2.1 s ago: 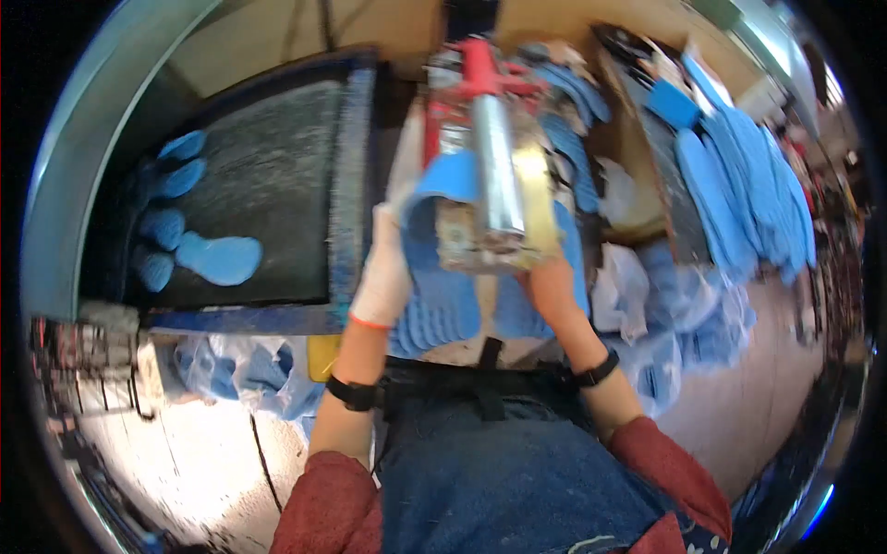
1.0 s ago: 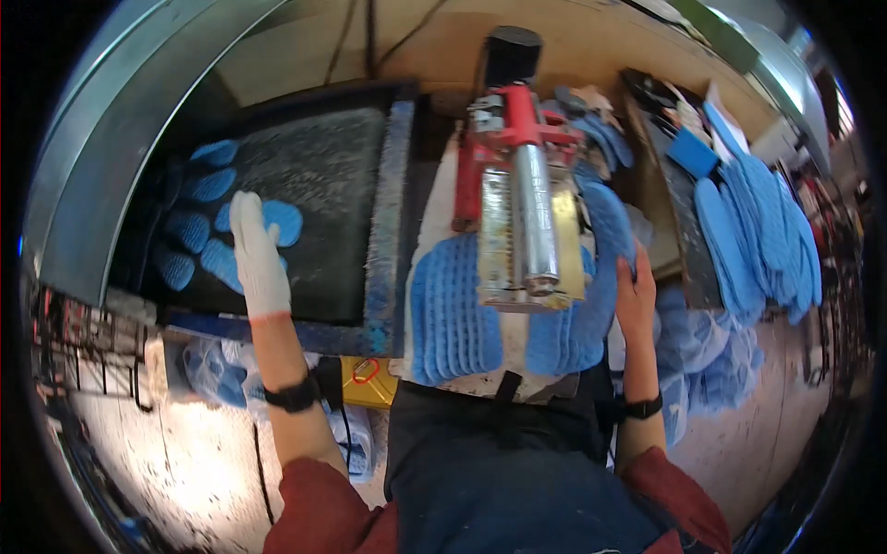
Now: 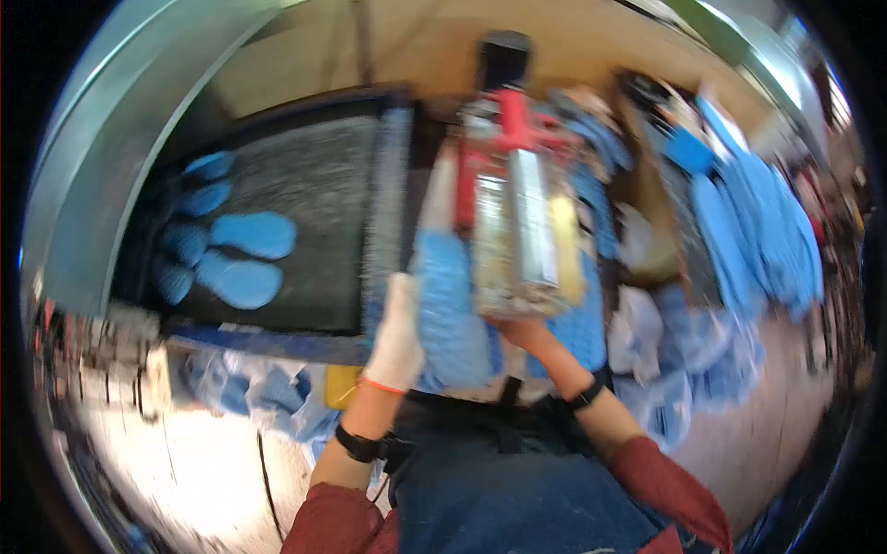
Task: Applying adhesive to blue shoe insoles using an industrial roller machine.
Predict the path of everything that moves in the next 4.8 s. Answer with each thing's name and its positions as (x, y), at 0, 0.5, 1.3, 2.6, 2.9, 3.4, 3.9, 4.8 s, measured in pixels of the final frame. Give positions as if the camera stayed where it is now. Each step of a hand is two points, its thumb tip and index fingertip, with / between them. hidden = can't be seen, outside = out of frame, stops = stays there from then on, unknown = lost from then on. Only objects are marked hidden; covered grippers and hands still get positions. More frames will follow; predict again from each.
blue foam insole: (446, 305) (288, 181) (258, 183) (258, 183) (256, 186) (245, 186) stops
blue foam insole: hidden (507, 319) (546, 211) (263, 140) (256, 146) stops
blue foam insole: hidden hidden hidden (548, 355) (549, 345) (595, 279) (563, 232) (393, 306)
left hand: (395, 279)/(429, 274) (273, 181)/(265, 176) (443, 157)/(445, 120) (316, 130)/(322, 130) (328, 171)/(312, 176) (336, 244)/(347, 223) (500, 206)/(491, 149) (325, 281)/(365, 268)
right hand: (494, 311)/(490, 299) (549, 299)/(544, 279) (585, 237)/(575, 204) (557, 321)/(559, 299) (558, 309)/(560, 293) (604, 275)/(612, 249) (592, 258)/(591, 220) (482, 313)/(489, 288)

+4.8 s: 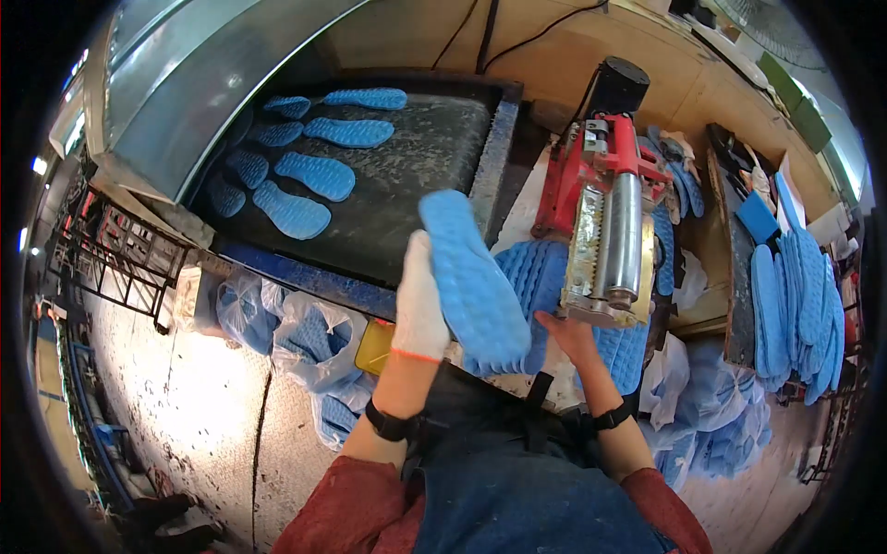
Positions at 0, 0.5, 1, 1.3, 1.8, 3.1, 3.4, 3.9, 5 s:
blue foam insole: (474, 281) (408, 235) (401, 230) stops
blue foam insole: hidden (640, 315) (659, 257) (637, 254) (559, 256) (417, 181) stops
blue foam insole: hidden hidden hidden hidden (594, 364) (672, 255) (642, 239) (567, 238) (431, 143)
left hand: (417, 239)/(456, 238) (377, 215)/(359, 210) (479, 222)/(464, 186) (586, 207)/(568, 157) (527, 243)/(536, 222) (444, 182)/(453, 172) (527, 178)/(532, 152) (541, 223)/(552, 203) (426, 113)/(400, 102)
right hand: (541, 315)/(553, 294) (618, 312)/(621, 295) (681, 292)/(680, 261) (660, 295)/(674, 258) (606, 334)/(622, 305) (689, 292)/(691, 263) (669, 278)/(669, 245) (628, 314)/(623, 308) (643, 309)/(649, 291)

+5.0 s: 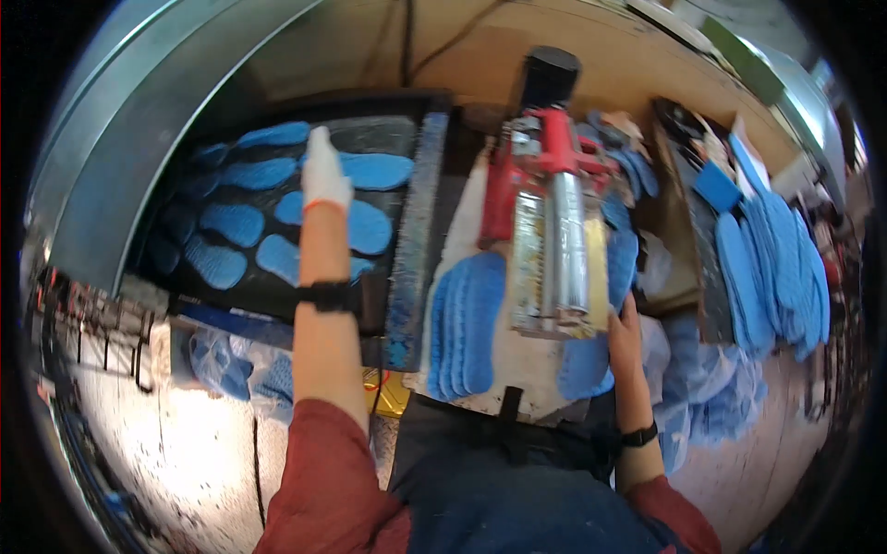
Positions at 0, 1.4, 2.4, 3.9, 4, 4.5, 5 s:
blue foam insole: (618, 284) (432, 284) (376, 144) stops
left hand: (349, 142)/(323, 133) (380, 222)/(412, 217) (492, 300)/(458, 258) (513, 306)/(500, 275) (512, 307)/(500, 277) (503, 305)/(492, 277) (510, 305)/(500, 274)
right hand: (606, 304)/(611, 284) (573, 329)/(578, 307) (574, 324)/(605, 297) (558, 306)/(581, 274) (557, 307)/(579, 274) (601, 296)/(610, 279) (570, 354)/(592, 307)

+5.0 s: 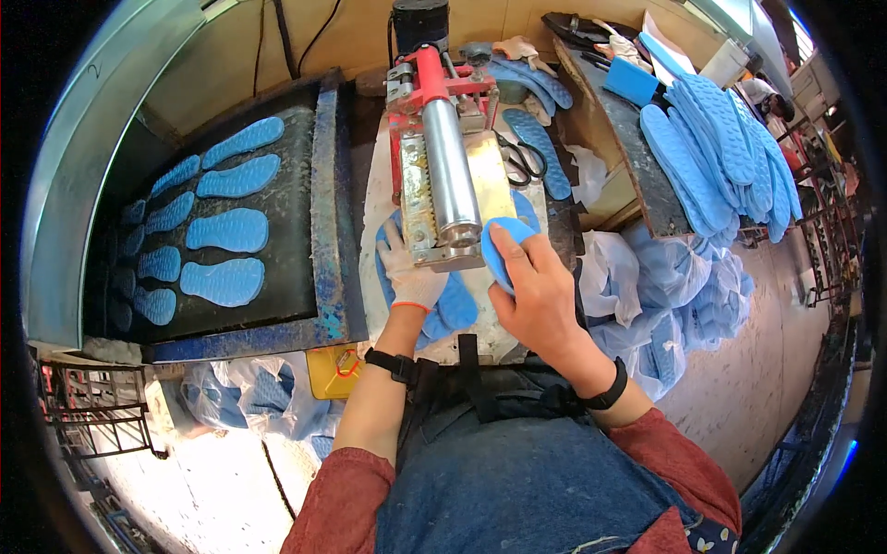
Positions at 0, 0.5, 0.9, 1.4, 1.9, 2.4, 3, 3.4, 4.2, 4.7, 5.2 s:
blue foam insole: (504, 252) (498, 243) (496, 262) (503, 281) (540, 311) (559, 300) (533, 302) (468, 306) (476, 317) (476, 307) (468, 319)
left hand: (445, 252)/(427, 225) (440, 250)/(419, 223) (447, 252)/(427, 223) (447, 244)/(429, 217) (445, 251)/(422, 221) (525, 327)/(519, 278) (525, 298)/(515, 266) (439, 288)/(431, 277) (455, 299)/(425, 308) (455, 290)/(424, 302) (453, 303)/(422, 313)
right hand: (497, 280)/(498, 223) (496, 271)/(489, 239) (503, 269)/(502, 261) (502, 274)/(508, 271) (549, 319)/(545, 303) (580, 306)/(585, 278) (551, 328)/(535, 292) (508, 296)/(487, 285) (523, 266)/(495, 273) (503, 241)/(465, 260) (509, 226)/(461, 261)

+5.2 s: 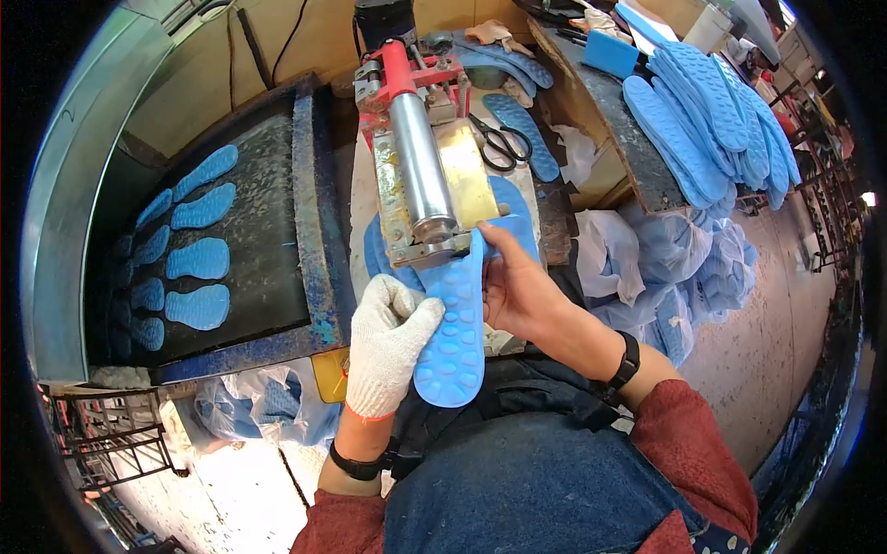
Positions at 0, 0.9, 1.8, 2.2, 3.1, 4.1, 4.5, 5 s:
blue foam insole: (455, 316) (491, 320) (561, 235) (460, 160) (305, 281) (274, 281) (266, 275) (254, 279)
blue foam insole: hidden hidden hidden hidden (449, 253) (546, 159) (554, 163) (458, 161)
left hand: (437, 302)/(406, 314) (474, 323)/(447, 323) (449, 323)/(444, 308) (360, 206)/(347, 152) (243, 295)/(263, 270) (255, 288)/(220, 311) (217, 270)/(195, 291) (354, 132)/(365, 95)
right hand: (489, 217)/(444, 257) (507, 272)/(505, 292) (565, 241)/(563, 203) (513, 188)/(485, 147) (442, 255)/(449, 229) (553, 161)/(550, 133) (563, 160)/(556, 130) (536, 171)/(532, 135)

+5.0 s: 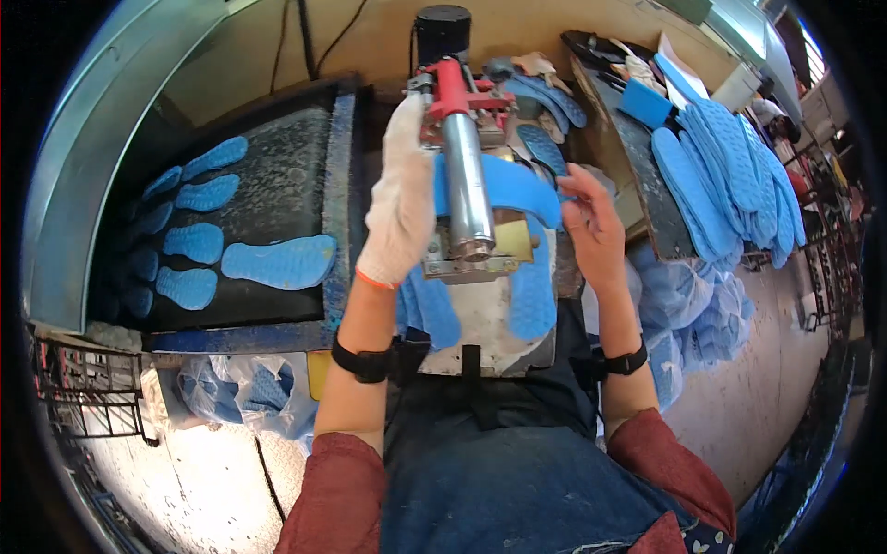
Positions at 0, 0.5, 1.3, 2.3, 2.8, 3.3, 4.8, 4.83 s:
blue foam insole: (499, 186) (406, 268) (279, 208) (243, 215) stops
blue foam insole: (531, 294) (531, 294) (528, 306) (445, 194) (346, 274) (273, 158) (242, 165) (242, 165)
blue foam insole: (437, 307) (437, 307) (437, 307) (437, 307) (437, 307) (485, 305) (310, 210) (302, 188)
left hand: (417, 141)/(424, 106) (360, 256)/(397, 227) (231, 195)/(254, 199) (378, 181)/(389, 156) (305, 242)/(341, 228) (246, 144)/(263, 142) (279, 185)/(314, 175) (269, 165)/(302, 155)
right hand: (567, 207)/(569, 173) (530, 276)/(553, 236) (531, 272)/(547, 240) (566, 234)/(563, 219) (444, 281)/(458, 246) (524, 260)/(525, 240) (515, 278)/(522, 252) (515, 279)/(522, 253)

